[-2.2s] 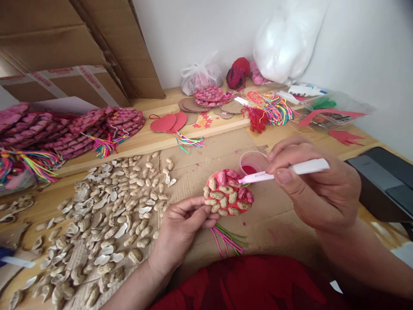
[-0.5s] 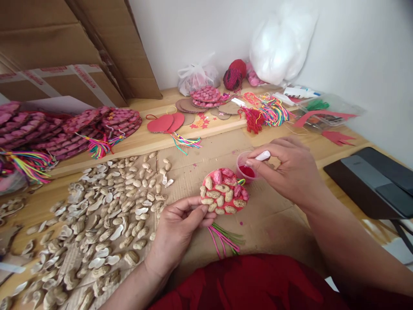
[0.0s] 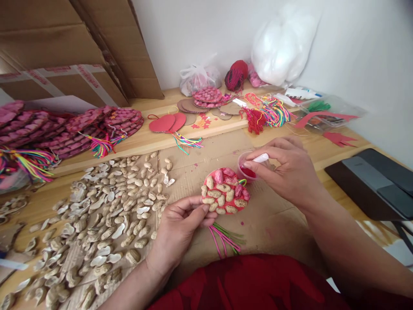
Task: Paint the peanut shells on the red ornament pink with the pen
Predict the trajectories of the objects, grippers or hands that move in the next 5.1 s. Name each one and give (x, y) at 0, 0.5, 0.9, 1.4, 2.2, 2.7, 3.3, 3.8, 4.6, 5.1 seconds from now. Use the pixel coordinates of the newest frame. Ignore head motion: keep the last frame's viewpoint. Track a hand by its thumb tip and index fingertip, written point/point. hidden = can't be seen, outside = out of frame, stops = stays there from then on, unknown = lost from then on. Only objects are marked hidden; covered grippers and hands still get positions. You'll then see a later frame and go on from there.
white paint pen: (256, 161) (283, 162) (276, 166) (274, 168) (277, 167) (279, 166) (280, 166) (278, 168) stops
right hand: (247, 162)/(248, 159) (277, 159)/(275, 160) (268, 165)/(268, 168) (267, 169)/(267, 170) (271, 166)/(270, 168) (272, 164)/(271, 169) (273, 167)/(273, 170) (271, 167)/(270, 171) (271, 168)/(269, 168) (268, 170)/(266, 169)

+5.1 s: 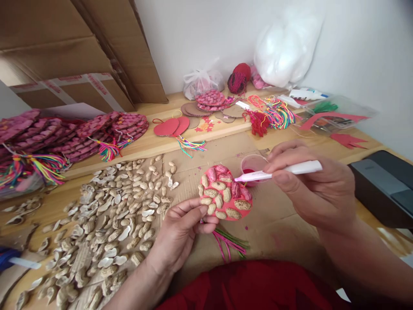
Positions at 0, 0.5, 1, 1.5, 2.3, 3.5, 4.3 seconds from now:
red round ornament with peanut shells: (225, 194) (225, 194) (224, 194) (226, 198) (226, 196) (225, 204) (227, 206)
white paint pen: (278, 172) (279, 170) (277, 169) (287, 169) (273, 169) (269, 160) (263, 164)
right hand: (271, 175)/(269, 174) (273, 169)/(270, 169) (272, 169)/(269, 169) (283, 168)/(279, 169) (265, 170)/(263, 170) (263, 159)/(265, 158) (255, 165)/(257, 163)

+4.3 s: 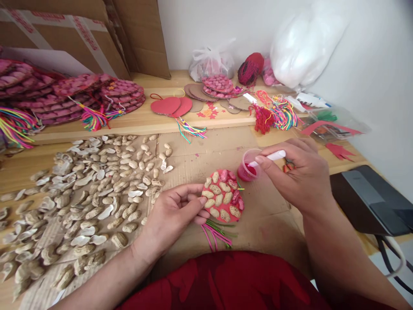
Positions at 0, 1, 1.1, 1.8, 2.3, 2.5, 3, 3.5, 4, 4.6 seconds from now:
red round ornament with peanut shells: (223, 196) (223, 203) (223, 204) (223, 205) (223, 208) (223, 207) (222, 208) (221, 205) stops
white paint pen: (267, 159) (263, 181) (261, 182) (257, 186) (257, 190) (255, 190) (251, 190) (255, 191) (258, 192) (263, 191)
right hand: (259, 159)/(260, 158) (252, 185)/(253, 182) (251, 184)/(251, 183) (247, 191)/(249, 190) (246, 193)/(248, 194) (243, 196)/(245, 195) (242, 195)/(243, 195) (242, 196)/(245, 195) (246, 197)/(250, 198) (250, 195)/(252, 194)

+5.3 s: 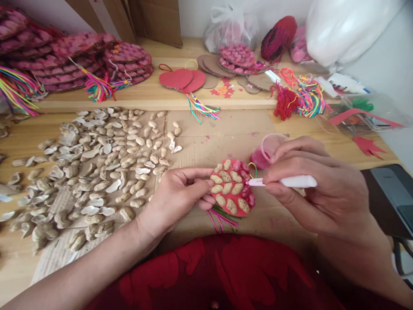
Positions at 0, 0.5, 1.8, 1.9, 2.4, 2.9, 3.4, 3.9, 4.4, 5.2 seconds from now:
white paint pen: (281, 182) (280, 182) (299, 170) (303, 168) (309, 166) (304, 164) (304, 166) (300, 166) stops
right hand: (264, 186)/(269, 185) (262, 186)/(267, 186) (284, 175)/(288, 172) (287, 173)/(291, 171) (291, 171)/(296, 167) (290, 167)/(293, 166) (291, 167)/(291, 168) (287, 168)/(288, 168) stops

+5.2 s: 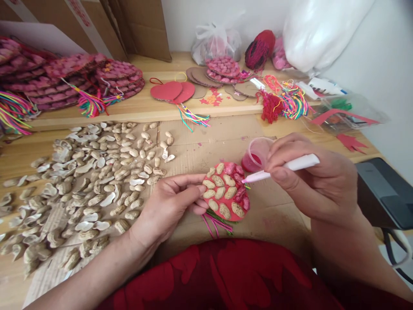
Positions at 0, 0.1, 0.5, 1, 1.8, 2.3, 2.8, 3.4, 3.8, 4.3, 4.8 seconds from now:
red round ornament with peanut shells: (225, 191) (226, 191) (225, 188) (224, 185) (227, 179) (230, 177) (233, 180) (232, 181) (234, 188) (234, 191) (231, 192)
white paint pen: (281, 170) (282, 170) (276, 174) (262, 183) (297, 165) (285, 145) (273, 148) (288, 144) (286, 164) (267, 173) (269, 179)
left hand: (211, 187)/(212, 179) (210, 187)/(212, 179) (211, 186)/(211, 177) (211, 185)/(210, 178) (214, 190)/(214, 185) (218, 193)/(213, 189) (220, 198)/(216, 189) (220, 196)/(219, 187) (218, 195)/(220, 185) (220, 197)/(221, 184) (217, 195)/(218, 182)
right hand: (270, 171)/(268, 173) (271, 172)/(270, 173) (262, 178)/(263, 179) (247, 190)/(251, 186) (279, 162)/(285, 162) (275, 143)/(279, 144) (263, 145)/(266, 145) (279, 141)/(283, 140) (276, 164)/(277, 165) (256, 177)/(255, 176) (254, 182)/(255, 183)

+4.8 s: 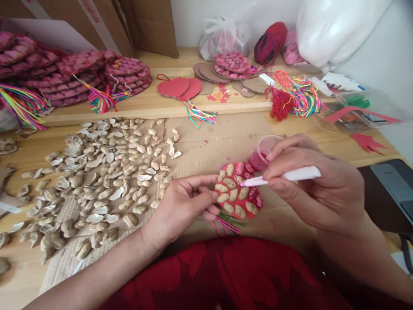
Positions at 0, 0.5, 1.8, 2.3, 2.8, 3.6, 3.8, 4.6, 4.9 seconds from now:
white paint pen: (281, 177) (276, 180) (279, 184) (273, 184) (273, 186) (269, 189) (271, 189) (279, 183) (280, 181)
right hand: (264, 181)/(266, 181) (260, 184)/(262, 186) (262, 188)/(266, 190) (257, 191)/(261, 189) (258, 193)/(261, 193) (257, 196)/(261, 196) (257, 197)/(261, 197) (262, 190)/(265, 190) (265, 185)/(268, 186)

